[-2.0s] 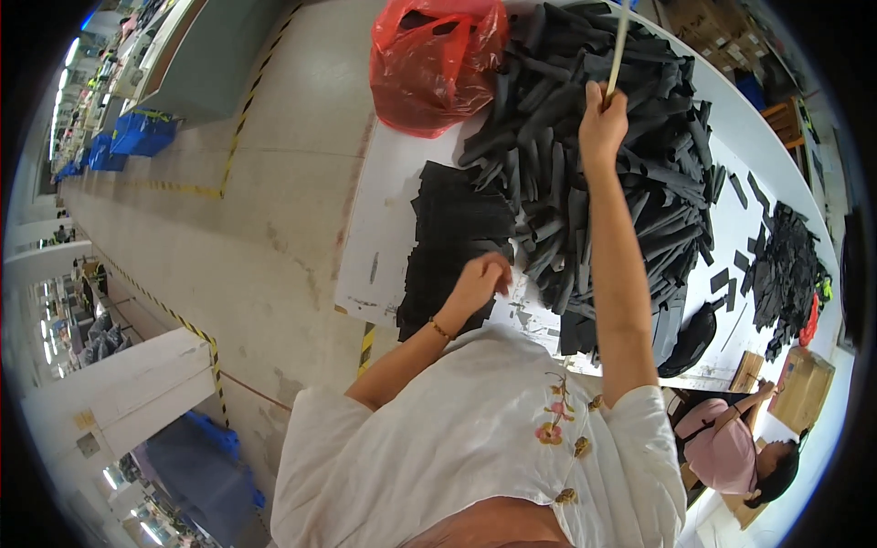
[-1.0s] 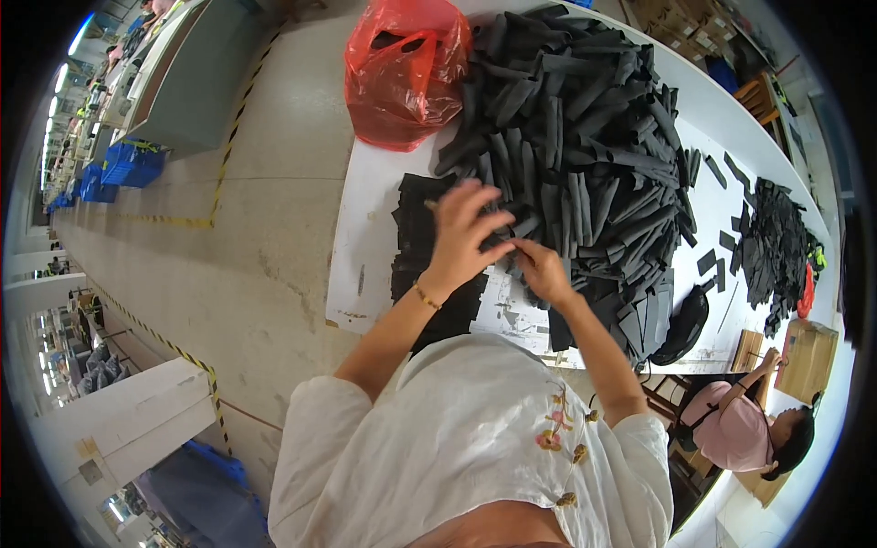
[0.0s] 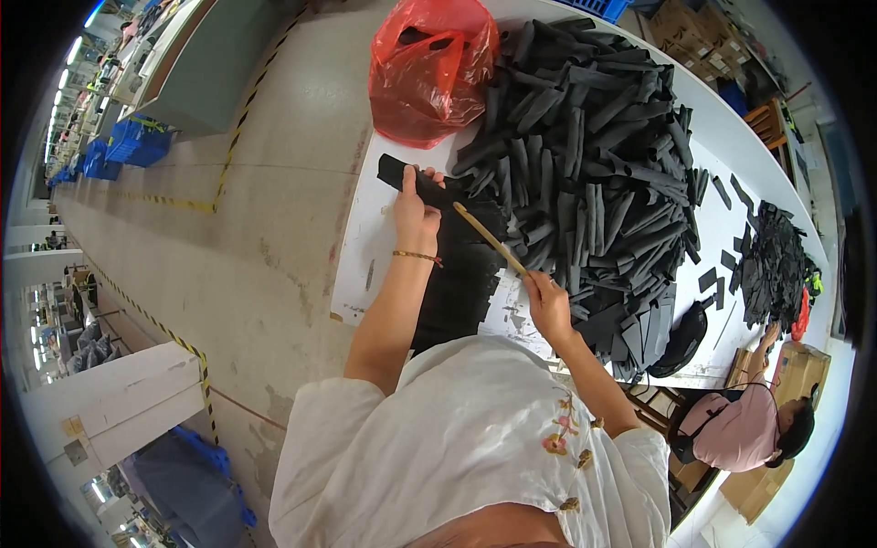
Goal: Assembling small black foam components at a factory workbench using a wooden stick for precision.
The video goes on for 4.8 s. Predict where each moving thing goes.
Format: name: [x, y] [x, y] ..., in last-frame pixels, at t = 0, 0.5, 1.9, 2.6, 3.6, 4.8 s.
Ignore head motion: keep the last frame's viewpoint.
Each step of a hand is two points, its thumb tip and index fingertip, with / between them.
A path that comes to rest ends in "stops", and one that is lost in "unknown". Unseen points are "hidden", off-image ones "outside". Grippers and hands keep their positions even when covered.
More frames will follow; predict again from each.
wooden stick: [492, 241] [494, 241] [509, 255] [632, 150] [542, 236] [508, 281]
black fabric sleeve: [417, 184] [423, 189] [466, 207] [550, 234] hidden hidden
black fabric sleeve: hidden hidden hidden hidden [474, 217] [490, 226]
left hand: [407, 167]/[418, 168] [419, 174]/[428, 177] [450, 183]/[453, 195] [526, 278]/[522, 295] [475, 226]/[473, 221] [479, 192]/[490, 199]
right hand: [528, 281]/[530, 277] [530, 279]/[533, 275] [515, 293]/[525, 286] [590, 190]/[583, 192] [586, 256]/[586, 246] [525, 318]/[528, 318]

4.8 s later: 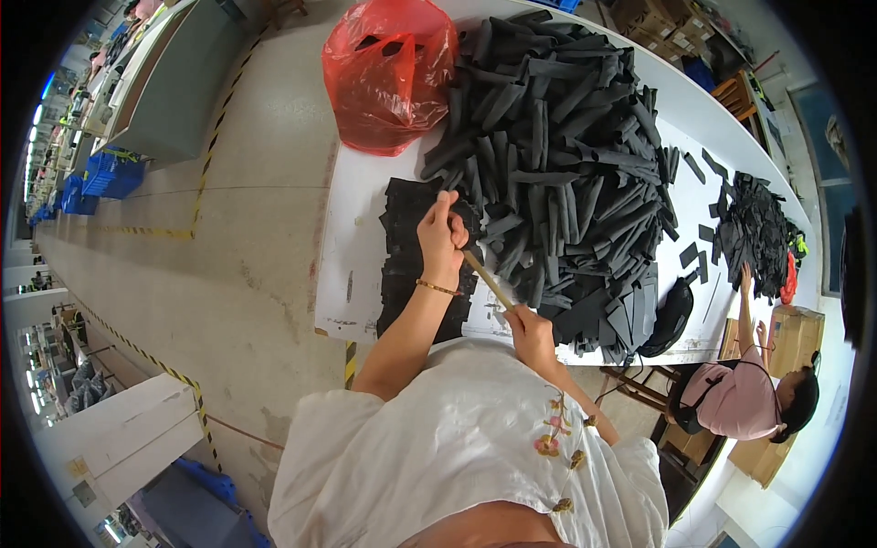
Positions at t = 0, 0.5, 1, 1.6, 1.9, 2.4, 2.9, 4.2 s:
wooden stick: [486, 278] [479, 284] [497, 252] [413, 258] [342, 259] [422, 180] [462, 165] [518, 243]
black fabric sleeve: [462, 226] [443, 219] [473, 172] [290, 241] [371, 269] [438, 246] [445, 262] hidden
left hand: [448, 193]/[460, 199] [432, 188]/[448, 195] [426, 176]/[477, 187] [257, 242]/[267, 236] [344, 243]/[357, 251] [440, 249]/[436, 238] [403, 230]/[418, 238] [454, 236]/[450, 228]
right hand: [507, 313]/[510, 313] [506, 334]/[511, 339] [509, 291]/[519, 297] [442, 299]/[444, 299] [386, 288]/[382, 282] [437, 243]/[441, 237] [461, 238]/[465, 236] [557, 272]/[557, 266]

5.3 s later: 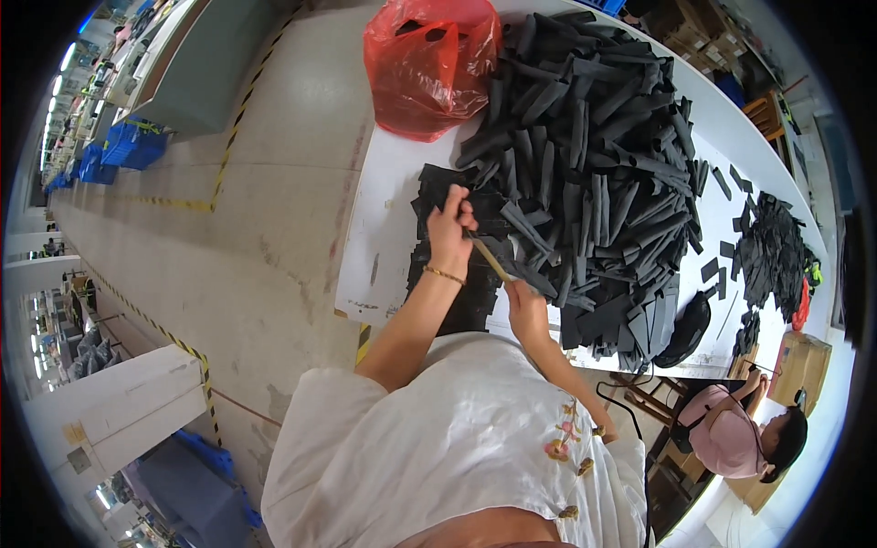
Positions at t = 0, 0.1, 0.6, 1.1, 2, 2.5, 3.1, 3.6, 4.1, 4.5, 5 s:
wooden stick: [489, 256] [489, 269] [578, 194] [616, 149] [550, 242] [531, 269] [511, 297] [508, 231] [496, 178] [513, 256] [529, 298]
black fabric sleeve: [465, 218] [451, 209] [517, 217] [548, 239] hidden hidden hidden hidden hidden hidden hidden
black fabric sleeve: hidden hidden hidden hidden [478, 196] [512, 224] [371, 122] [444, 168] [493, 197] [518, 223] [526, 230]
left hand: [455, 188]/[464, 195] [440, 180]/[449, 188] [490, 191]/[497, 196] [522, 273]/[513, 292] [477, 201]/[478, 195] [512, 223]/[514, 206] [382, 115]/[396, 121] [444, 153]/[455, 155] [510, 198]/[515, 206] [525, 191]/[523, 205] [540, 195]/[544, 205]
right hand: [509, 287]/[512, 289] [519, 314]/[520, 317] [538, 235]/[532, 234] [586, 191]/[588, 185] [588, 280]/[589, 269] [534, 261]/[533, 250] [533, 334]/[533, 336] [533, 281]/[536, 278] [513, 244]/[518, 250] [513, 280]/[516, 283] [524, 349]/[530, 350]

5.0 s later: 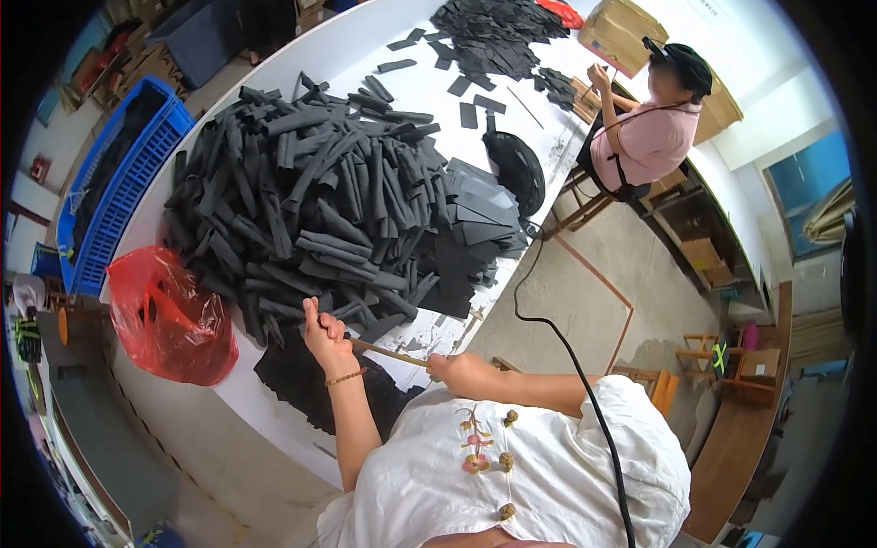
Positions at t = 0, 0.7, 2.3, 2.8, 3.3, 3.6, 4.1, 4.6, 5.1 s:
wooden stick: [388, 352] [406, 346] [365, 212] [334, 242] [358, 217] [316, 164] [324, 277] [338, 320] [326, 325]
black fabric sleeve: [329, 326] [339, 305] [394, 305] [371, 319] [383, 311] [314, 221] hidden hidden hidden
black fabric sleeve: hidden hidden hidden hidden hidden hidden [294, 344] [289, 352] [312, 367]
left hand: [302, 300]/[314, 298] [315, 293]/[343, 291] [367, 275]/[374, 275] [330, 281]/[347, 281] [405, 351]/[414, 355] [337, 378]/[341, 375] [300, 337]/[296, 335] [287, 347]/[283, 345] [287, 368]/[292, 349]
right hand: [433, 375]/[437, 369] [450, 363]/[456, 363] [389, 284]/[396, 280] [367, 301]/[371, 302] [375, 275]/[379, 280] [318, 199]/[328, 190] [376, 278]/[372, 271] [380, 308]/[371, 302] [357, 363]/[345, 353]

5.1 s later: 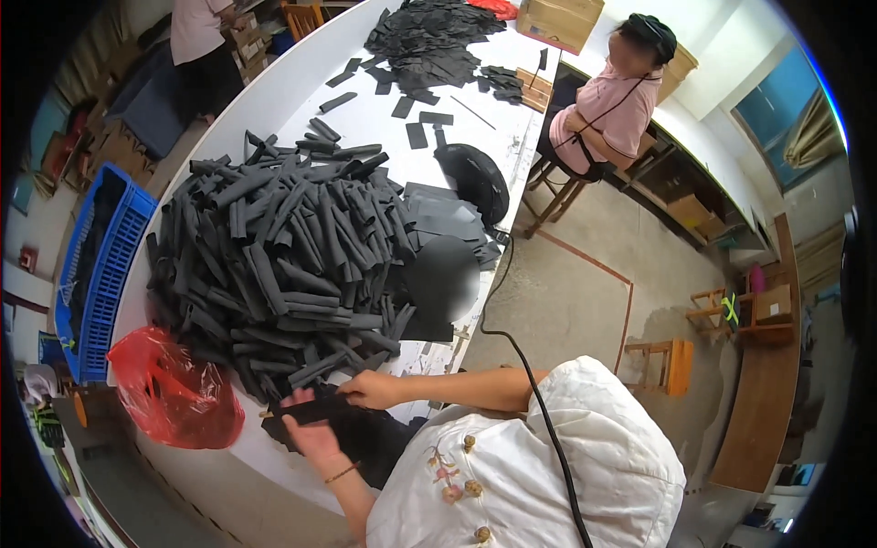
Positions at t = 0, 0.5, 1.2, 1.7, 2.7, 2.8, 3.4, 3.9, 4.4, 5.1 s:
wooden stick: [316, 371] [305, 378] [318, 362] [280, 354] [340, 356] [340, 360] [354, 382] [365, 398] [354, 411] [295, 294]
black fabric sleeve: [310, 412] [326, 387] [298, 402] [343, 387] hidden hidden hidden hidden hidden hidden
black fabric sleeve: hidden hidden hidden hidden [308, 404] [308, 407] [317, 398] [322, 407] [293, 409] [354, 377]
left hand: [286, 418]/[289, 398] [311, 382]/[314, 372] [268, 398]/[273, 397] [361, 396]/[376, 398] [311, 408]/[306, 410] [311, 410]/[306, 412] [311, 396]/[285, 396] [301, 398]/[311, 391] [263, 397]/[272, 389] [359, 391]/[370, 407]
right hand: [351, 402]/[339, 395] [371, 390]/[361, 378] [359, 399]/[360, 390] [326, 370]/[341, 362] [380, 329]/[365, 325] [383, 333]/[367, 328] [362, 382]/[372, 379] [376, 400]/[378, 399] [393, 411]/[388, 387] [336, 345]/[340, 348]

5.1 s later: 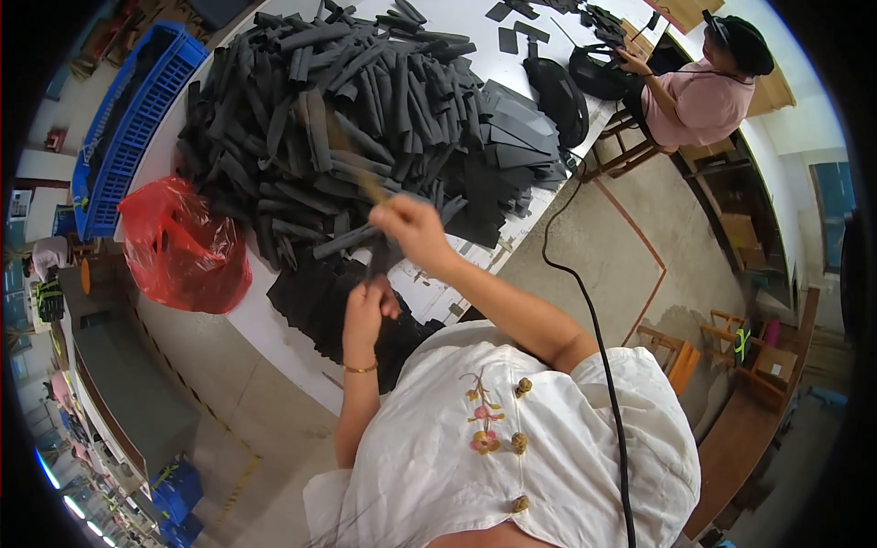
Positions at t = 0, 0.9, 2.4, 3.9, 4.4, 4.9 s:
wooden stick: [343, 151] [346, 116] [367, 233] [388, 199] [366, 121] [300, 176]
black fabric sleeve: [382, 258] [349, 228] hidden hidden hidden hidden
black fabric sleeve: hidden hidden [309, 273] [362, 267] [370, 245] [328, 271]
left hand: [382, 276]/[389, 297] [392, 319]/[401, 334] [309, 273]/[306, 270] [303, 262]/[318, 264] [396, 285]/[412, 302] [301, 255]/[306, 247]
right hand: [374, 216]/[377, 221] [353, 177]/[361, 190] [419, 218]/[413, 211] [383, 275]/[384, 263] [355, 194]/[356, 201] [329, 232]/[334, 229]

